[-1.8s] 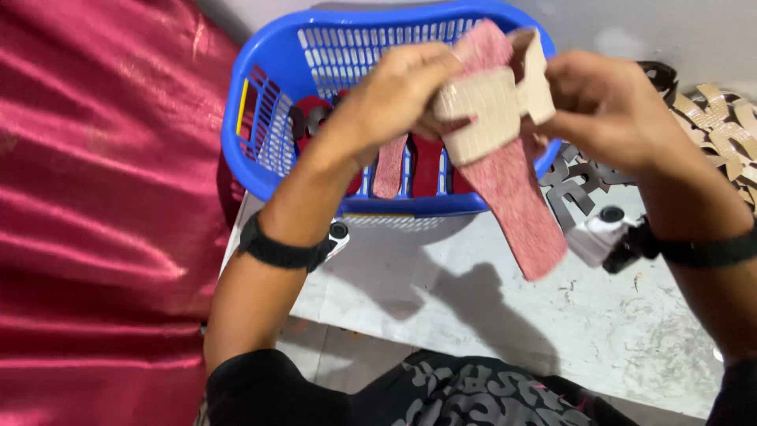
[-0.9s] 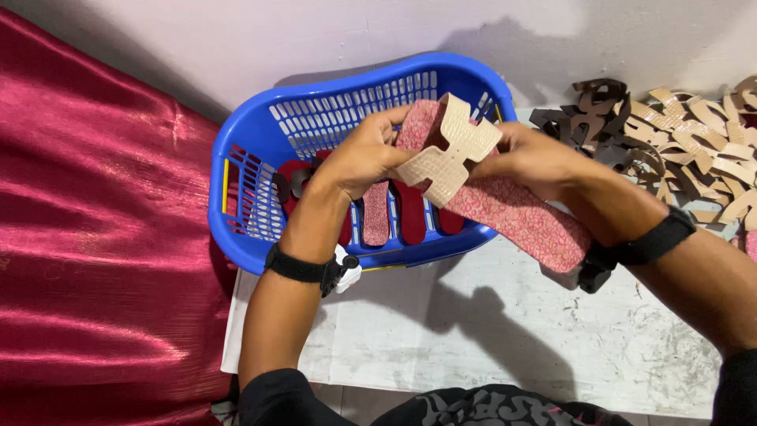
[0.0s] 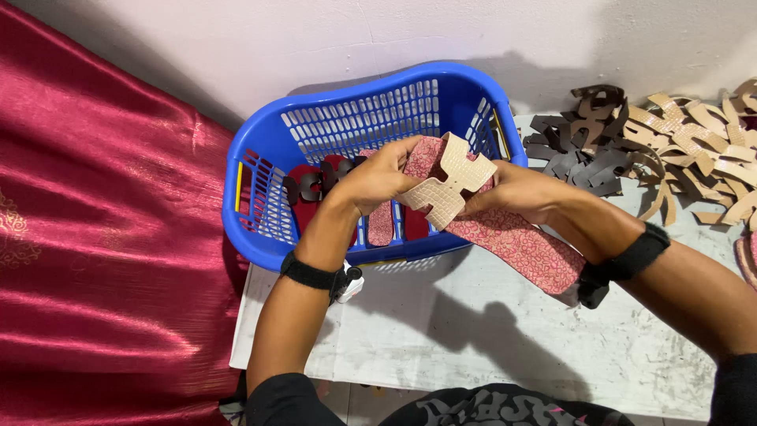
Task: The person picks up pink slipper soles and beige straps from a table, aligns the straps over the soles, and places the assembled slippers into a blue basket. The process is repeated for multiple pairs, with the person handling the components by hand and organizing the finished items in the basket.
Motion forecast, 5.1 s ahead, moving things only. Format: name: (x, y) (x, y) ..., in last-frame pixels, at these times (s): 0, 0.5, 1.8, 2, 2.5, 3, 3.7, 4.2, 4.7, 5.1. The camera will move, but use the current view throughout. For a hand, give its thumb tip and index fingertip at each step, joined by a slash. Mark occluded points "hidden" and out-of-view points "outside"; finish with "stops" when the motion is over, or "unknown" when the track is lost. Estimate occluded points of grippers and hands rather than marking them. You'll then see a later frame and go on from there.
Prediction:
pink slipper with cream strap: (487, 218) (489, 221) (494, 232) (494, 234) (490, 234) (481, 191) (393, 134) (389, 144) (396, 183) (403, 197)
left hand: (436, 186)/(448, 155) (435, 190)/(447, 162) (440, 202)/(450, 179) (439, 204)/(453, 182) (443, 196)/(454, 185) (434, 146)/(438, 137) (367, 98)/(367, 91) (369, 112)/(370, 107) (387, 156)/(385, 154) (398, 171)/(388, 168)
right hand: (465, 210)/(447, 193) (468, 214)/(453, 195) (472, 226)/(454, 202) (473, 229)/(455, 206) (471, 224)/(454, 207) (459, 184)/(442, 158) (381, 130)/(375, 116) (383, 142)/(379, 133) (403, 144)/(399, 136) (408, 162)/(403, 162)

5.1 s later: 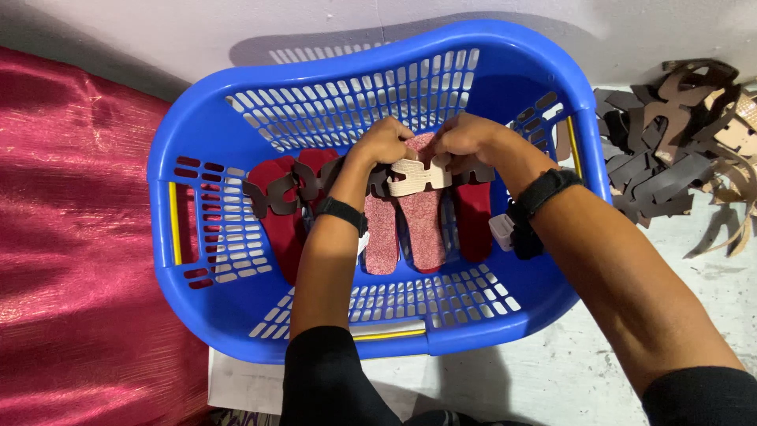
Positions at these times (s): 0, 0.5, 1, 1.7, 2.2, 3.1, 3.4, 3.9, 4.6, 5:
left hand: (414, 159)/(400, 152) (418, 158)/(397, 152) (413, 160)/(402, 156) (380, 156)/(375, 171) (408, 196)/(399, 187) (404, 189)/(395, 168) (411, 201)/(399, 157) (400, 172)/(410, 172) (409, 164)/(402, 156) (412, 160)/(407, 150)
right hand: (436, 155)/(426, 151) (435, 167)/(434, 132) (424, 153)/(428, 148) (433, 157)/(432, 156) (433, 157)/(430, 157) (433, 158)/(432, 157) (436, 155)/(436, 155) (440, 157)/(438, 155) (448, 154)/(443, 150) (450, 151)/(442, 149)

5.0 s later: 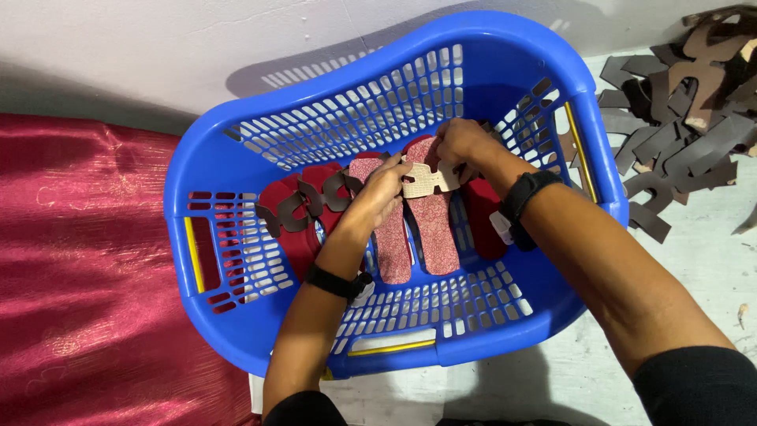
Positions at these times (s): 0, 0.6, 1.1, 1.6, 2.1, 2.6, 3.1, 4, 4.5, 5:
left hand: (409, 164)/(405, 154) (384, 172)/(400, 165) (386, 206)/(380, 168) (387, 188)/(379, 166) (398, 185)/(386, 154) (426, 196)/(419, 158) (425, 197)/(419, 159) (428, 194)/(423, 153) (429, 184)/(422, 137) (461, 279)/(454, 228)
right hand: (447, 149)/(439, 148) (445, 150)/(437, 144) (442, 151)/(437, 142) (434, 147)/(441, 148) (435, 146)/(446, 150) (452, 145)/(451, 152) (459, 146)/(454, 144) (465, 145)/(472, 132) (475, 128)/(482, 119) (699, 129)/(680, 107)

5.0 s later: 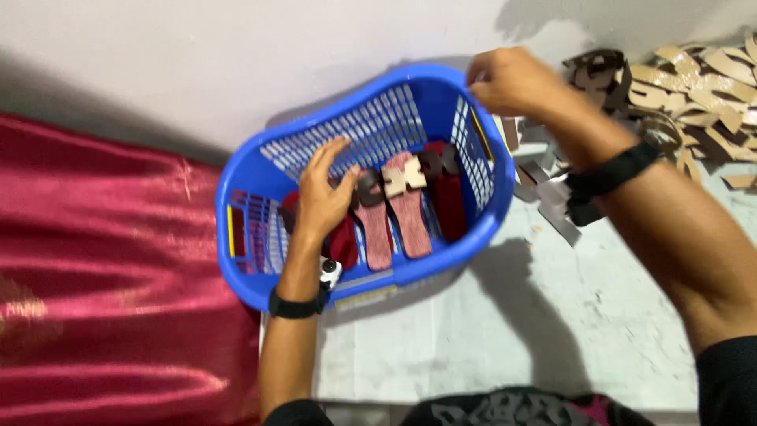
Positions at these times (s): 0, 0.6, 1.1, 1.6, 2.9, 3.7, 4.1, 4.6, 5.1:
pink speckled sole: hidden outside outside outside (540, 260) (527, 273) (547, 270) (558, 258) (536, 264)
left hand: (355, 167)/(346, 139) (479, 313)/(478, 295) (668, 306)/(661, 294) outside (551, 241)/(564, 239) (542, 250)/(549, 248) (563, 246)/(569, 251) (577, 232)/(580, 239) (555, 252)/(557, 253)
right hand: (474, 89)/(471, 82) (740, 289)/(733, 276) outside outside (623, 193)/(619, 184) (603, 129)/(603, 125) (726, 77)/(734, 70) (729, 84)/(732, 61) (713, 83)/(715, 71)

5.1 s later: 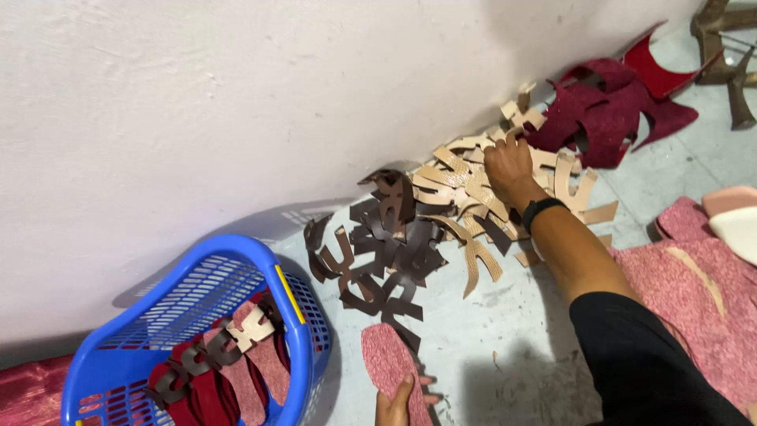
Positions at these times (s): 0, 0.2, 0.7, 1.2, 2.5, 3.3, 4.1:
pink speckled sole: (399, 385) (395, 384) (409, 390) (435, 407) (427, 399) (423, 385) (444, 408)
tan textured H-shaped strap: hidden hidden hidden hidden hidden (483, 251) (474, 380)
glossy beige H-shaped strap: hidden hidden (502, 184) (488, 150) (450, 228) (454, 245) (454, 245)
left hand: (406, 374)/(414, 367) (406, 379)/(409, 370) (418, 378)/(426, 374) (440, 384)/(452, 384) (434, 382)/(445, 381) (428, 365)/(437, 353) (445, 389)/(421, 355)
right hand: (497, 168)/(495, 156) (495, 170)/(495, 155) (489, 177)/(486, 168) (470, 151)/(479, 152) (457, 224)/(435, 214) (480, 261)/(476, 267) (479, 377)/(463, 362)

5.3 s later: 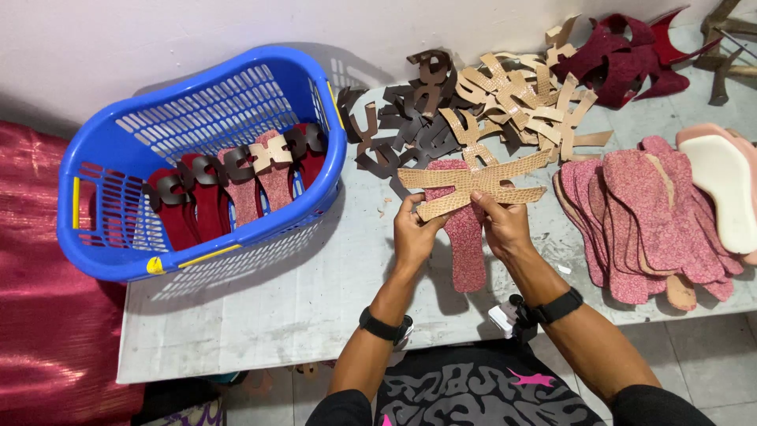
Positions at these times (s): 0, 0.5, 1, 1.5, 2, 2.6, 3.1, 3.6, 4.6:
pink speckled sole: (461, 225) (468, 217) (464, 225) (461, 237) (459, 246) (450, 251) (429, 248) (425, 245) (413, 246)
tan textured H-shaped strap: (473, 186) (484, 179) (482, 184) (475, 197) (471, 208) (460, 212) (431, 217) (437, 228) (420, 248)
left hand: (445, 213)/(432, 198) (428, 197)/(399, 178) (442, 200)/(421, 181) (436, 206)/(426, 190) (440, 211)/(437, 199) (431, 216)/(431, 206) (411, 220)/(415, 213) (412, 218)/(413, 223) (399, 222)/(402, 219)
right hand: (479, 197)/(484, 185) (487, 186)/(488, 177) (480, 194)/(481, 181) (472, 206)/(476, 201) (473, 216)/(477, 202) (463, 222)/(467, 207) (455, 222)/(451, 215) (454, 200)/(468, 173) (435, 212)/(422, 203)

